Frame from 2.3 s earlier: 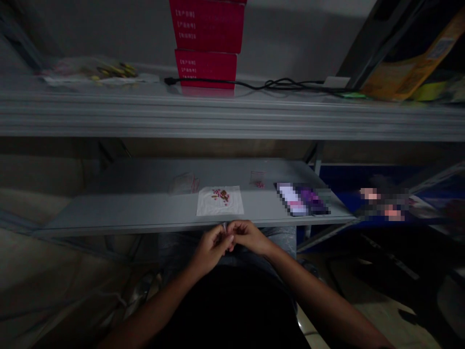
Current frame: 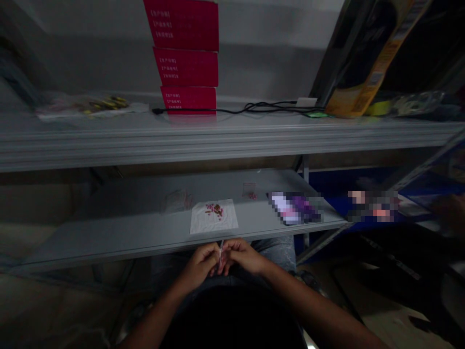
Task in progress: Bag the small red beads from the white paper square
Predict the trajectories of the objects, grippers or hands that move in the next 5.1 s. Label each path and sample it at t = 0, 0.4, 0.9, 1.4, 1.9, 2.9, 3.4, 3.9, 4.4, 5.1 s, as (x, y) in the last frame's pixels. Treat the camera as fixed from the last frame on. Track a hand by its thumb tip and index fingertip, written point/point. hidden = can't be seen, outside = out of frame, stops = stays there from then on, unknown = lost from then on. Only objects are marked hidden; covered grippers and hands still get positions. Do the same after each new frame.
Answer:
small clear zip bag: (221, 255) (221, 250) (220, 251) (219, 249) (210, 241) (201, 206) (180, 184) hidden hidden (177, 201)
small clear zip bag: (249, 191) (249, 191) (249, 191) (249, 191) (249, 191) (249, 191) (249, 191) (249, 191) (251, 185) (254, 177)
left hand: (222, 253)/(218, 265) (213, 248)/(209, 261) (228, 259)/(226, 237) (222, 252)/(226, 246) (211, 237)/(215, 236) (201, 215)/(203, 212) (183, 179)/(187, 183) (187, 208)/(188, 199) (191, 209)/(183, 193) (203, 224)/(203, 210)
right hand: (221, 255)/(221, 260) (226, 248)/(228, 254) (228, 249)/(229, 253) (224, 254)/(224, 261) (223, 245)/(223, 225) (202, 231)/(204, 206) (202, 229)/(204, 205) (209, 214)/(210, 195) (252, 186)/(253, 186) (256, 173)/(253, 173)

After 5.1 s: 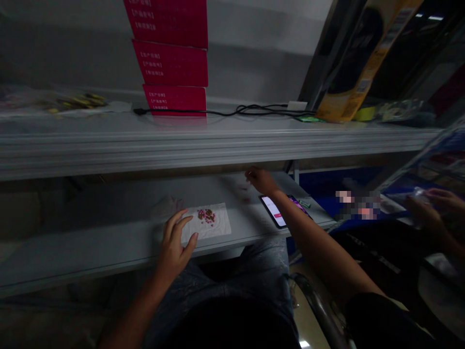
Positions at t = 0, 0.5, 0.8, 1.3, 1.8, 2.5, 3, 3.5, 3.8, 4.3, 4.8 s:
small clear zip bag: (247, 180) (224, 204) (211, 268) (212, 268) (213, 263) (214, 264) (215, 267) (215, 264) (216, 263) (214, 265) (212, 260)
left hand: (194, 233)/(194, 218) (205, 244)/(208, 245) (211, 254)/(210, 267) (214, 258)/(213, 270) (215, 256)/(215, 270) (219, 263)/(214, 270) (217, 262)/(215, 272) (216, 260)/(219, 270) (218, 267)/(219, 272) (215, 261)/(217, 274) (206, 256)/(204, 270)
right hand: (248, 176)/(245, 176) (230, 207)/(226, 196) (210, 266)/(210, 265) (213, 269)/(212, 272) (213, 269)/(214, 270) (214, 263)/(214, 269) (213, 270)/(216, 276) (212, 268)/(216, 277) (214, 263)/(218, 277) (216, 264)/(217, 276) (220, 260)/(222, 270)

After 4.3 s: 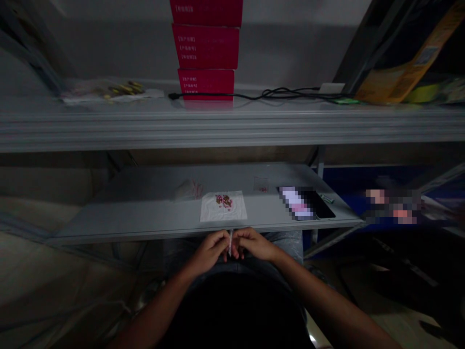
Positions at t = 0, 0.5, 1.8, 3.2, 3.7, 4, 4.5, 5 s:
small clear zip bag: (230, 243) (228, 239) (228, 241) (211, 197) (201, 183) (192, 172) hidden hidden
left hand: (232, 239)/(233, 251) (223, 234)/(221, 246) (234, 246)/(237, 238) (215, 202)/(215, 199) (208, 181)/(209, 186) (193, 163)/(199, 167) (193, 198)/(196, 189) (194, 197)/(193, 184)
right hand: (232, 243)/(233, 253) (236, 240)/(237, 249) (232, 251)/(227, 252) (214, 216)/(214, 195) (214, 212)/(215, 195) (214, 212)/(214, 196) (219, 203)/(218, 189) (265, 184)/(264, 180)

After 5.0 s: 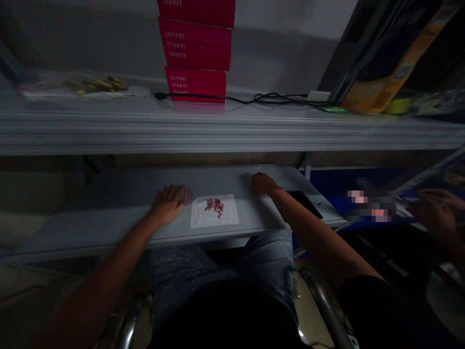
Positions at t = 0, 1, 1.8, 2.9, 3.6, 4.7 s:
small clear zip bag: (251, 182) (223, 254) (223, 251) (218, 252) (201, 206) (193, 199)
left hand: (183, 202)/(182, 188) (224, 242)/(225, 255) (221, 245)/(220, 258) (223, 246)/(225, 241) (203, 211)/(203, 204) (201, 188)/(204, 195)
right hand: (256, 187)/(255, 183) (222, 248)/(222, 252) (227, 248)/(232, 243) (228, 248)/(228, 258) (210, 222)/(210, 194) (203, 222)/(204, 200)

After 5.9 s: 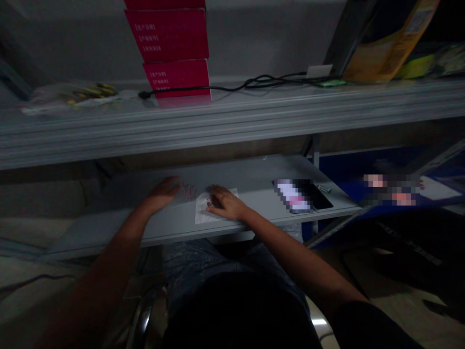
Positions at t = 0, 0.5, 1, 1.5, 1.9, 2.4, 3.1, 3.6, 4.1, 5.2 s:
right hand: (207, 211)/(206, 195) (208, 209)/(208, 191) (226, 239)/(219, 214) (238, 270)/(217, 255) (237, 270)/(217, 252) (234, 279)/(215, 255) (233, 289)/(213, 260) (232, 278)/(215, 258) (229, 269)/(213, 247) (222, 289)/(226, 284)

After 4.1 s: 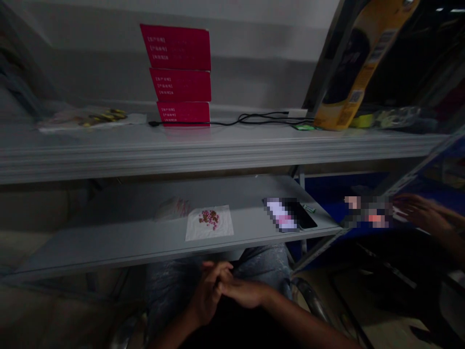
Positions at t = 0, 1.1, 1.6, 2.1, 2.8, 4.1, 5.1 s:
small clear zip bag: (174, 208) (174, 208) (174, 208) (174, 208) (174, 208) (197, 218) (215, 257)
left hand: (221, 285)/(232, 271) (222, 348)/(251, 294) (246, 330)/(240, 269) (237, 307)/(222, 253) (225, 282)/(228, 286) (201, 223)/(206, 217) (217, 267)/(222, 262)
right hand: (219, 289)/(203, 266) (210, 313)/(215, 308) (210, 289)/(210, 288) (211, 299)/(208, 270) (212, 324)/(200, 273) (213, 240)/(209, 223) (221, 267)/(216, 268)

